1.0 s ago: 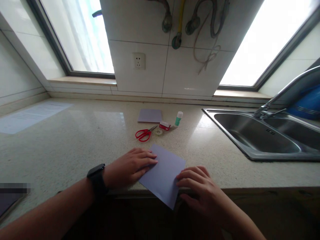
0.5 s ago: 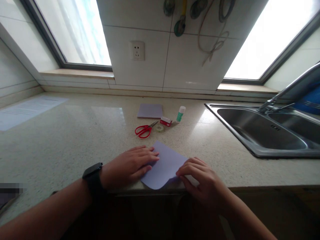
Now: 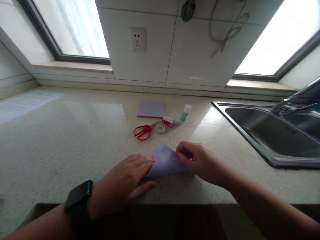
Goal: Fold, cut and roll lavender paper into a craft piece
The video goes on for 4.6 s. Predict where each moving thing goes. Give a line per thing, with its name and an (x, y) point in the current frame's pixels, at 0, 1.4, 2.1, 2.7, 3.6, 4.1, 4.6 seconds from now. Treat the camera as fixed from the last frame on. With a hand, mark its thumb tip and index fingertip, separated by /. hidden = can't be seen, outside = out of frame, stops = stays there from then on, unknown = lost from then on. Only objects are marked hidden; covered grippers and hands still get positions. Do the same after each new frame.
lavender paper sheet: (165, 162) (161, 151) (154, 124) (155, 141) (157, 146) (163, 154) (165, 155)
left hand: (156, 187)/(158, 166) (148, 164)/(151, 149) (132, 132)/(154, 147) (149, 149)/(154, 137) (155, 160)/(157, 148) (158, 167)/(159, 164) (159, 166)/(160, 165)
right hand: (177, 155)/(177, 158) (171, 149)/(172, 150) (174, 138)/(173, 137) (170, 137)/(169, 141) (169, 140)/(168, 136) (165, 144)/(168, 149) (166, 146)/(166, 147)

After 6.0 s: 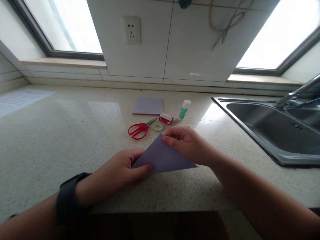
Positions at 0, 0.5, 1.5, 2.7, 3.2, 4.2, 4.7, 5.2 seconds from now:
left hand: (155, 168)/(154, 170) (155, 168)/(153, 170) (154, 169)/(154, 170) (155, 169)/(156, 168) (155, 169)/(155, 168) (153, 166)/(147, 175) stops

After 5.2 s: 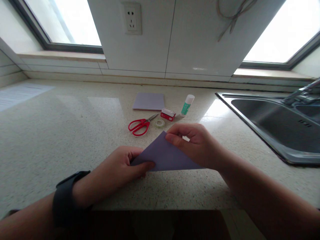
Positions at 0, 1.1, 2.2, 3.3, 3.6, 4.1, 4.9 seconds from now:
lavender paper sheet: (165, 155) (165, 156) (162, 156) (147, 136) (146, 136) (148, 135) (153, 134)
left hand: (155, 165)/(148, 173) (154, 165)/(146, 174) (153, 152)/(153, 165) (141, 139)/(145, 139) (139, 140)/(143, 139) (143, 142)/(144, 140) (147, 143)/(153, 146)
right hand: (166, 137)/(166, 145) (166, 136)/(168, 146) (173, 120)/(170, 133) (172, 118)/(167, 123) (179, 113)/(172, 117) (184, 112)/(174, 114) (172, 116)/(169, 127)

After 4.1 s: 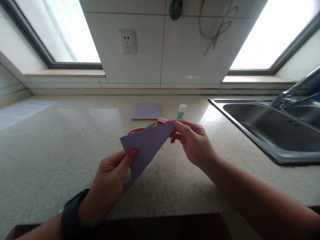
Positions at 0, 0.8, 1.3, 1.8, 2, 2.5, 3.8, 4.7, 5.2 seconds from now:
lavender paper sheet: (144, 145) (149, 143) (151, 185) (150, 183) (150, 190) (145, 176) (145, 171) (136, 155) (151, 159)
left hand: (140, 151)/(141, 149) (143, 151)/(149, 154) (150, 153)/(156, 157) (151, 147)/(155, 150) (150, 146)/(153, 151) (139, 136)/(142, 140) (134, 134)/(137, 136) (119, 124)/(121, 127) (132, 144)/(130, 143)
right hand: (174, 122)/(167, 124) (165, 126)/(163, 136) (153, 150)/(157, 158) (148, 151)/(156, 158) (146, 156)/(155, 163) (149, 158)/(155, 164) (149, 156)/(156, 163) (153, 153)/(164, 157) (170, 152)/(174, 153)

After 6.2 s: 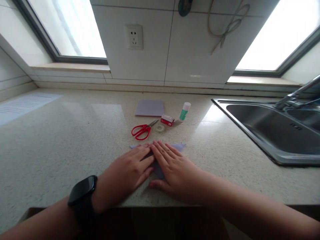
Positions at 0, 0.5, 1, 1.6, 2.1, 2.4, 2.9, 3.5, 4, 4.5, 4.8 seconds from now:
lavender paper sheet: (158, 163) (159, 158) (164, 162) (165, 163) (163, 169) (162, 170) (162, 167) (166, 168) (164, 165) (159, 167) (158, 181)
left hand: (152, 169)/(157, 157) (139, 167)/(143, 153) (135, 153)/(141, 151) (130, 153)/(137, 153) (163, 199)/(164, 159) (160, 202)/(162, 161) (140, 196)/(145, 165) (142, 179)/(150, 162) (164, 157)/(168, 166) (161, 158)/(165, 166) (155, 142)/(161, 143)
right hand: (147, 188)/(151, 148) (170, 175)/(171, 147) (179, 160)/(173, 147) (180, 163)/(172, 155) (172, 174)/(163, 158) (164, 184)/(163, 156) (188, 163)/(181, 151) (188, 157)/(186, 154) (164, 134)/(168, 135) (160, 135)/(162, 142) (155, 146)/(158, 152)

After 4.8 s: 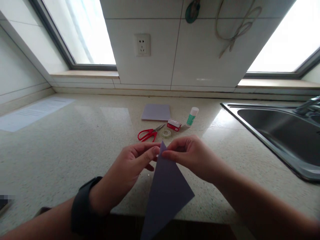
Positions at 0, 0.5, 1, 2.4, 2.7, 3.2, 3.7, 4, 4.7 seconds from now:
lavender paper sheet: (166, 192) (168, 200) (171, 199) (176, 149) (181, 151) (181, 150) (181, 151) (180, 150) (183, 152)
left hand: (162, 150)/(168, 150) (161, 151)/(162, 156) (160, 153)/(161, 158) (144, 141)/(143, 142) (145, 145)/(144, 147) (145, 147)/(144, 148) (144, 147)/(143, 149) (146, 147)/(143, 150) (140, 141)/(139, 144)
right hand: (162, 153)/(165, 160) (156, 162)/(162, 170) (157, 161)/(166, 169) (182, 136)/(181, 135) (183, 135)/(183, 135) (184, 135)/(184, 134) (184, 134)/(183, 134) (184, 134)/(183, 135) (186, 132)/(185, 132)

